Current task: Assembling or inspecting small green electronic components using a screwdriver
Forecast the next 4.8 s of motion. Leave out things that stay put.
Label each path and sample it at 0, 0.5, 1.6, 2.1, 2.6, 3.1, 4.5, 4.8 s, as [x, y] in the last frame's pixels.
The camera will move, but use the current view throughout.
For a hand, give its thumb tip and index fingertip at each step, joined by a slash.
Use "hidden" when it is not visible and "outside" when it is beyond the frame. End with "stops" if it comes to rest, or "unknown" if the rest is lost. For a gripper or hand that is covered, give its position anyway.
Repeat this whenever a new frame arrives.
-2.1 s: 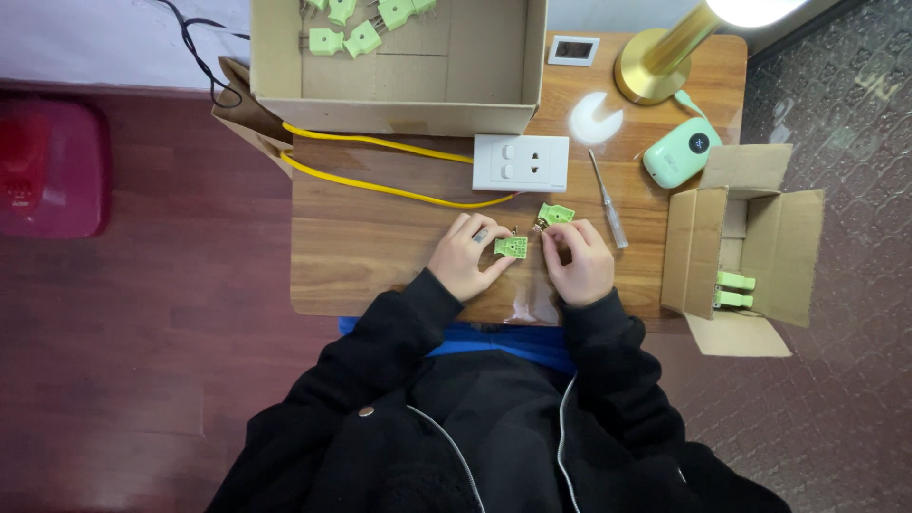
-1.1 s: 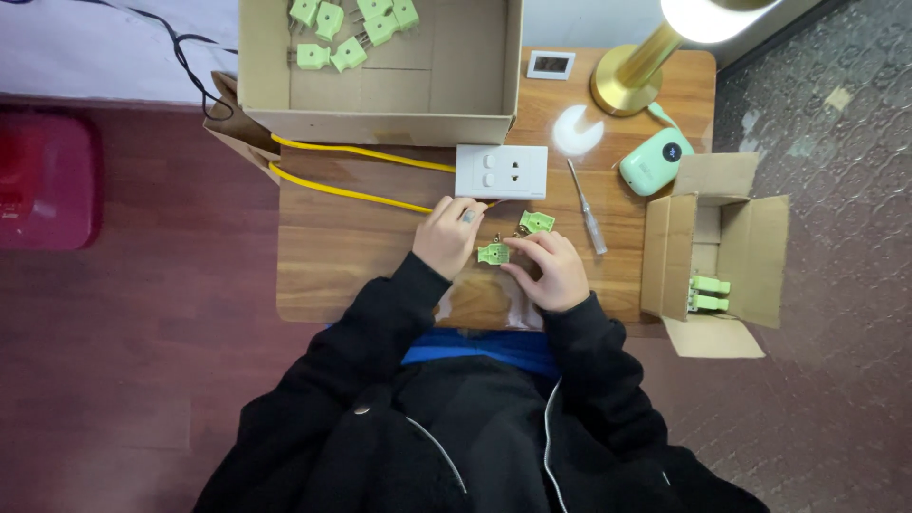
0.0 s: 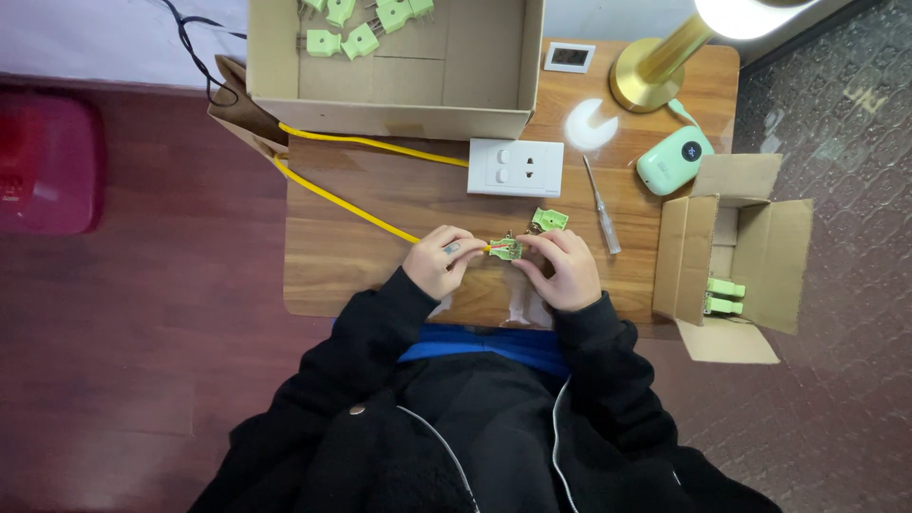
metal plug prong: [532, 229] [532, 229] [529, 236] [524, 245] [519, 253] [524, 255] hidden hidden
metal plug prong: [536, 225] [536, 225] [536, 225] [536, 225] [536, 225] [535, 227] [518, 243] [518, 243]
right hand: [515, 259]/[517, 238] [516, 258]/[518, 238] [533, 242]/[536, 237] [531, 247]/[531, 245] [529, 252]/[525, 261] [534, 250]/[527, 237] [535, 242]/[525, 249] [536, 241]/[531, 253]

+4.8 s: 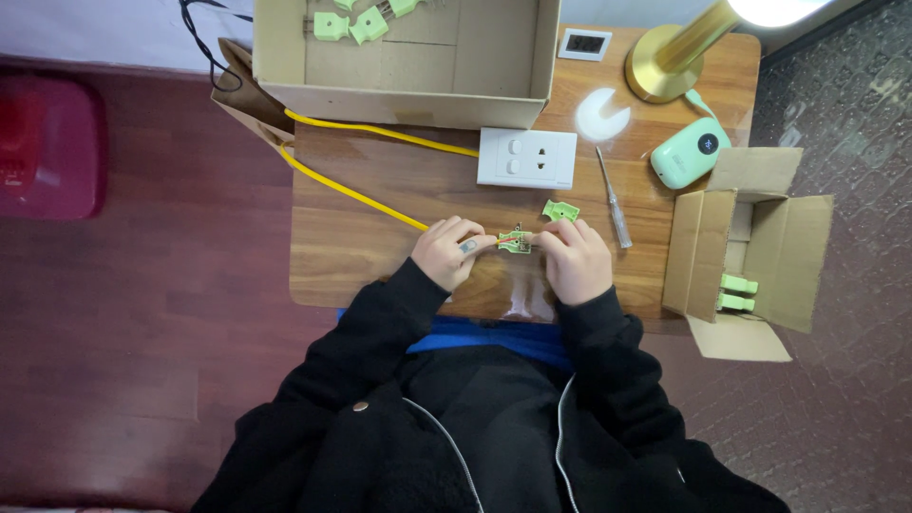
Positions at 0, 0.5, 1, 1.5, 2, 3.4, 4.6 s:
green plug cover half: [560, 211] [560, 211] [558, 213] [556, 221] [560, 219] [519, 241] [519, 248]
left hand: [483, 240]/[491, 242] [490, 241]/[493, 242] [487, 240]/[492, 241] [487, 240]/[493, 241] [488, 240]/[492, 241] [503, 247]/[497, 240] [513, 256]/[518, 253]
right hand: [547, 235]/[542, 247] [530, 242]/[535, 239] [557, 223]/[565, 203] [564, 224]/[562, 210] [555, 232]/[571, 208] [523, 254]/[528, 237] [522, 257]/[529, 248]

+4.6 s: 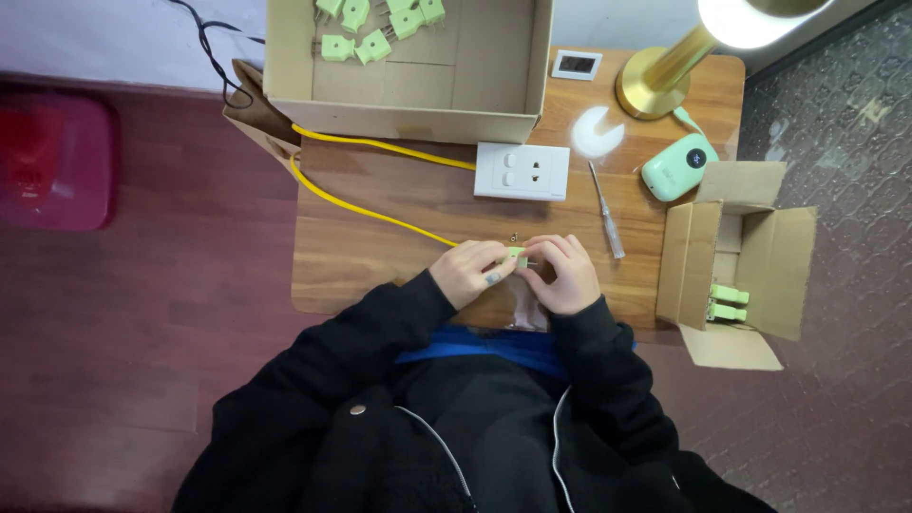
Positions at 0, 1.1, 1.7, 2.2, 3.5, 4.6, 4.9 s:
green plug base half: [513, 261] [512, 259] [511, 258] [512, 259] [515, 258] [515, 265] [506, 237]
green plug cover half: [513, 256] [512, 258] [511, 256] [512, 257] [515, 257] [515, 263] [504, 235]
metal plug prong: [532, 265] [532, 264] [532, 262] [533, 263] [531, 262] [525, 231] [523, 223]
metal plug prong: [532, 258] [532, 255] [533, 254] [533, 254] hidden hidden [517, 220]
left hand: [507, 264]/[512, 261] [494, 236]/[493, 250] [479, 234]/[480, 229] [486, 232]/[480, 230] [510, 265]/[508, 255] [504, 267]/[506, 262] [506, 249]/[500, 237]
right hand: [517, 266]/[523, 256] [515, 268]/[516, 247] [514, 267]/[516, 246] [514, 268]/[517, 246] [515, 267]/[517, 246] [514, 271]/[517, 255] [536, 233]/[529, 220]

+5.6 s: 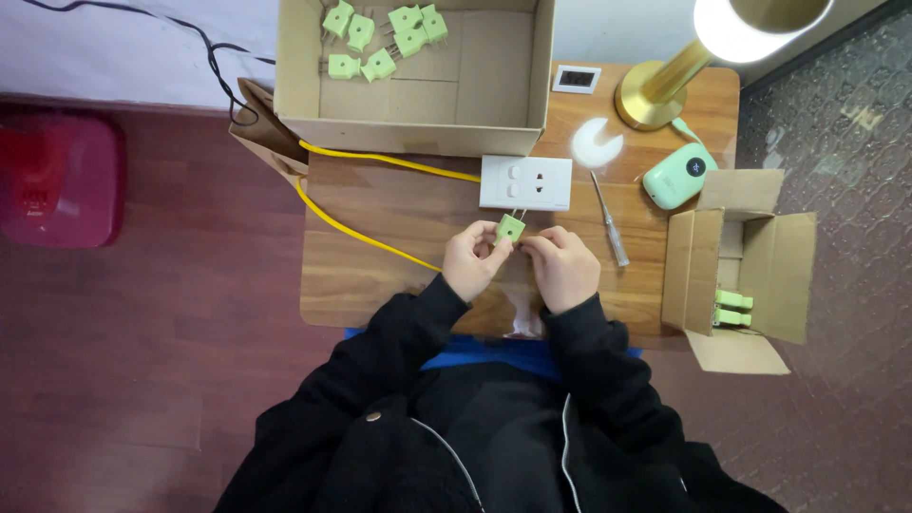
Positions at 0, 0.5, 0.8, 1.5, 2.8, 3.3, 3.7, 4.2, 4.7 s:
clear-handled screwdriver: [608, 222] [608, 222] [608, 222] [608, 222] [564, 260] [557, 262] stops
right hand: [526, 243]/[529, 246] [528, 244]/[533, 249] [523, 236]/[523, 241] [520, 229]/[518, 225] [578, 278]/[575, 267] [573, 279]/[562, 271] [570, 279]/[560, 271] [571, 278]/[559, 270] [563, 276]/[557, 267]

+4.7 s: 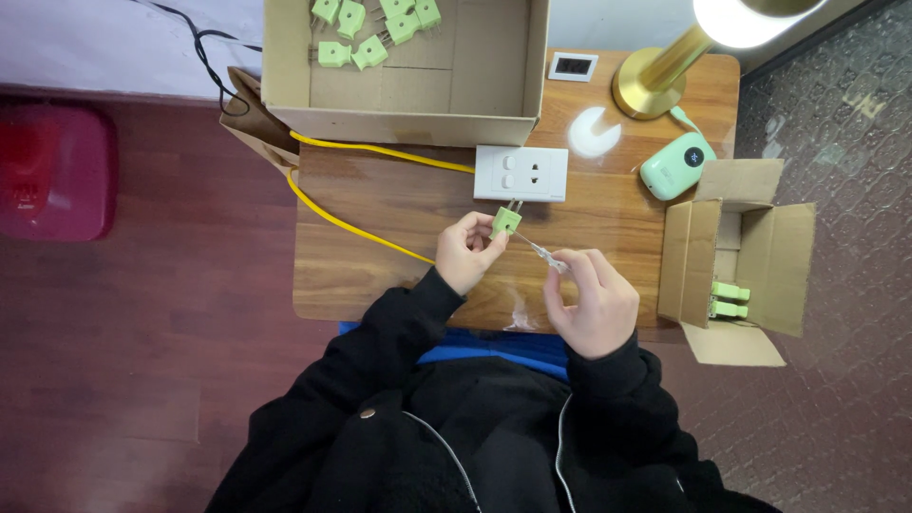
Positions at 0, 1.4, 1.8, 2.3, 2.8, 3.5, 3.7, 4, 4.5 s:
right hand: [557, 269]/[551, 259] [557, 253]/[555, 243] [554, 257]/[562, 248] [552, 252]/[560, 266] [556, 263]/[560, 257] [557, 251]/[567, 265] [558, 263]/[565, 257] [560, 258]/[565, 255] [562, 253]/[569, 262]

